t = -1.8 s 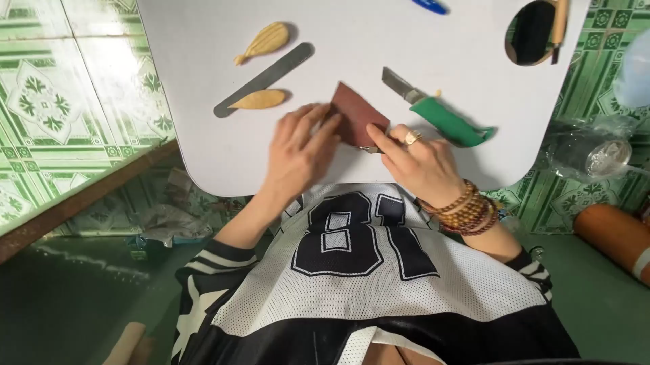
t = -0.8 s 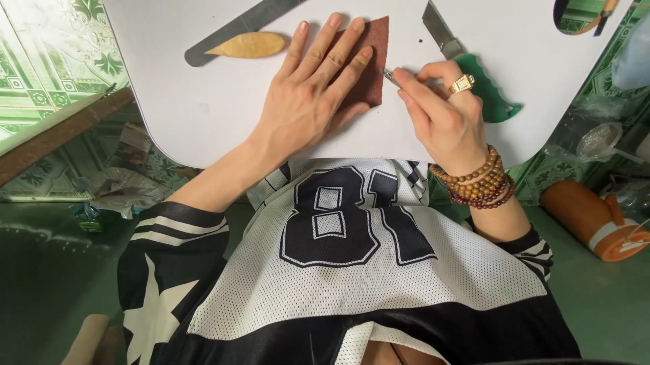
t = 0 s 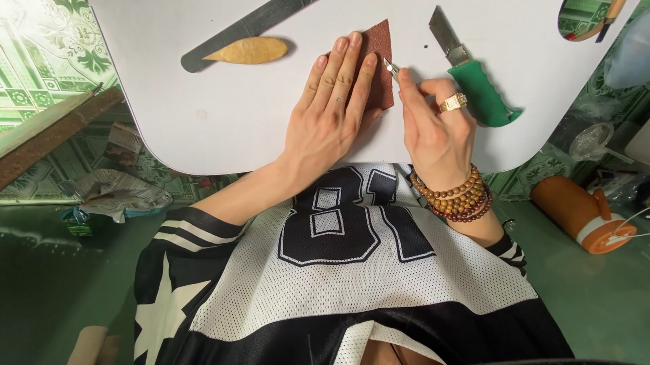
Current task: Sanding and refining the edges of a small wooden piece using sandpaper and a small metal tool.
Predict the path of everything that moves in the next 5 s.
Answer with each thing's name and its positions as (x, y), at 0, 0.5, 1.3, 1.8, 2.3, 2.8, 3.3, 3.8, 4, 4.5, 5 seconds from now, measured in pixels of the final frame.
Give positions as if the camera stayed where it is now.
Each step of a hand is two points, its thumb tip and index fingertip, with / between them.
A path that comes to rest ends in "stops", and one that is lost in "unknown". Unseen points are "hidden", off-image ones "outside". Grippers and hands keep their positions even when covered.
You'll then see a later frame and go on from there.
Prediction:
reddish-brown sandpaper: (378, 65) (374, 77) (317, 79) (366, 65) (381, 86) (384, 111) (358, 86) (368, 86) (366, 86) (371, 91) (369, 83)
small metal-tipped carving tool: (395, 74) (416, 84) (399, 102) (410, 108) (396, 95) (432, 105) (403, 97) (389, 99) (387, 97) (395, 100) (386, 97)
left hand: (383, 105)/(371, 55) (370, 114)/(371, 62) (305, 76)/(277, 41) (367, 104)/(380, 89) (367, 104)/(375, 86) (355, 111)/(380, 84) (354, 77)/(358, 41) (376, 102)/(362, 45) (379, 104)/(361, 49) (378, 85)/(363, 66) (368, 80)/(362, 56)
right hand: (406, 90)/(402, 71) (430, 94)/(425, 77) (410, 111)/(404, 91) (412, 113)/(407, 96) (408, 110)/(407, 87) (443, 112)/(441, 93) (415, 107)/(410, 80) (401, 114)/(395, 91) (400, 110)/(395, 91) (406, 115)/(405, 97) (397, 112)/(395, 92)

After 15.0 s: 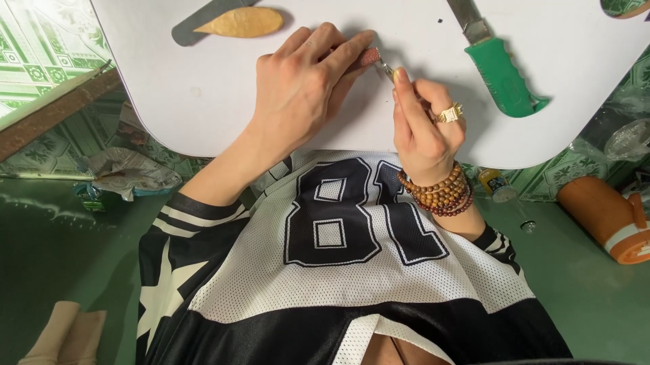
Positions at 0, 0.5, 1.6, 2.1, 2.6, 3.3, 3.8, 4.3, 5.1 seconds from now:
reddish-brown sandpaper: (368, 58) (368, 59) (365, 58) (366, 58) outside outside outside outside outside
small metal-tipped carving tool: (389, 72) (399, 94) (391, 65) (394, 77) outside outside outside outside outside
left hand: (372, 53)/(368, 31) (370, 56)/(369, 34) (369, 54)/(363, 31) (371, 56)/(363, 35) outside outside outside (414, 1)/outside outside
right hand: (402, 86)/(403, 73) (410, 102)/(414, 92) (408, 82)/(402, 58) (409, 96)/(404, 70) outside outside outside outside (434, 3)/outside

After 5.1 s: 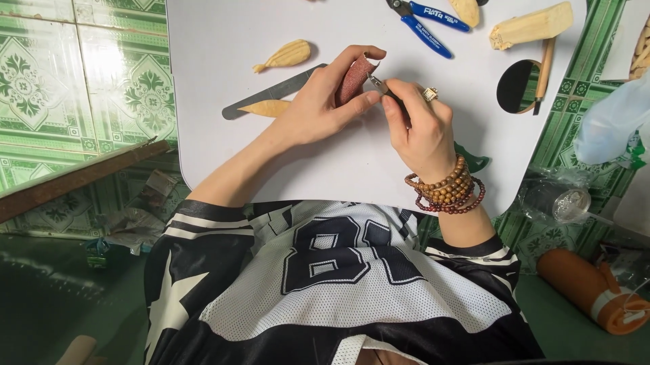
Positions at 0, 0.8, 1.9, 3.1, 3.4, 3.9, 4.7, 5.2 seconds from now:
reddish-brown sandpaper: (354, 79) (343, 72) (358, 90) (363, 97) (363, 98) (363, 101) (366, 102) (368, 107)
small metal-tipped carving tool: (384, 89) (388, 85) (375, 99) (373, 100) (373, 101) (378, 107) (380, 115) (381, 117)
left hand: (377, 92)/(383, 60) (365, 81)/(370, 55) (368, 96)/(354, 69) (368, 103)/(358, 72) (365, 103)/(358, 74) (368, 116)/(361, 73) (363, 95)/(358, 89) (372, 113)/(360, 90)
right hand: (390, 97)/(387, 86) (392, 93)/(391, 90) (385, 104)/(379, 91) (382, 112)/(380, 97) (379, 113)/(379, 97) (388, 118)/(384, 103) (389, 125)/(387, 110) (389, 126)/(386, 111)

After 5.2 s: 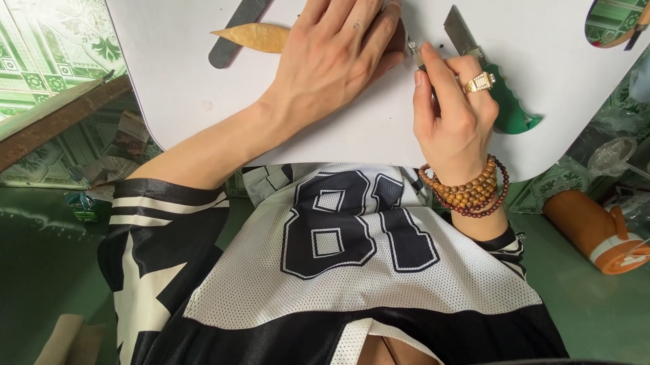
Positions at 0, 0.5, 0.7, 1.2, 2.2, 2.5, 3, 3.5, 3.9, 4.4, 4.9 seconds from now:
reddish-brown sandpaper: (397, 38) (397, 37) (398, 38) (397, 39) (398, 36) (399, 41) (398, 41) (400, 41) (399, 44) (400, 44) (399, 54)
small metal-tipped carving tool: (416, 55) (414, 54) (414, 60) (411, 60) (412, 53) (413, 59) (413, 59) (412, 63) (412, 67) (414, 61) (428, 76)
left hand: (403, 47)/(387, 9) (403, 39)/(387, 12) (405, 42)/(388, 11) (404, 47)/(387, 12) (404, 47)/(391, 8) (401, 49)/(388, 14) (400, 48)/(388, 16) (400, 44)/(390, 14) (403, 47)/(392, 17) (406, 40)/(393, 12) (400, 60)/(400, 25)
right hand: (427, 70)/(425, 47) (425, 69)/(424, 46) (425, 76)/(424, 53) (420, 79)/(422, 54) (422, 69)/(424, 48) (424, 78)/(424, 57) (424, 77)/(424, 54) (419, 81)/(424, 58) (421, 86)/(423, 66) (422, 78)/(424, 58) (438, 87)/(435, 68)

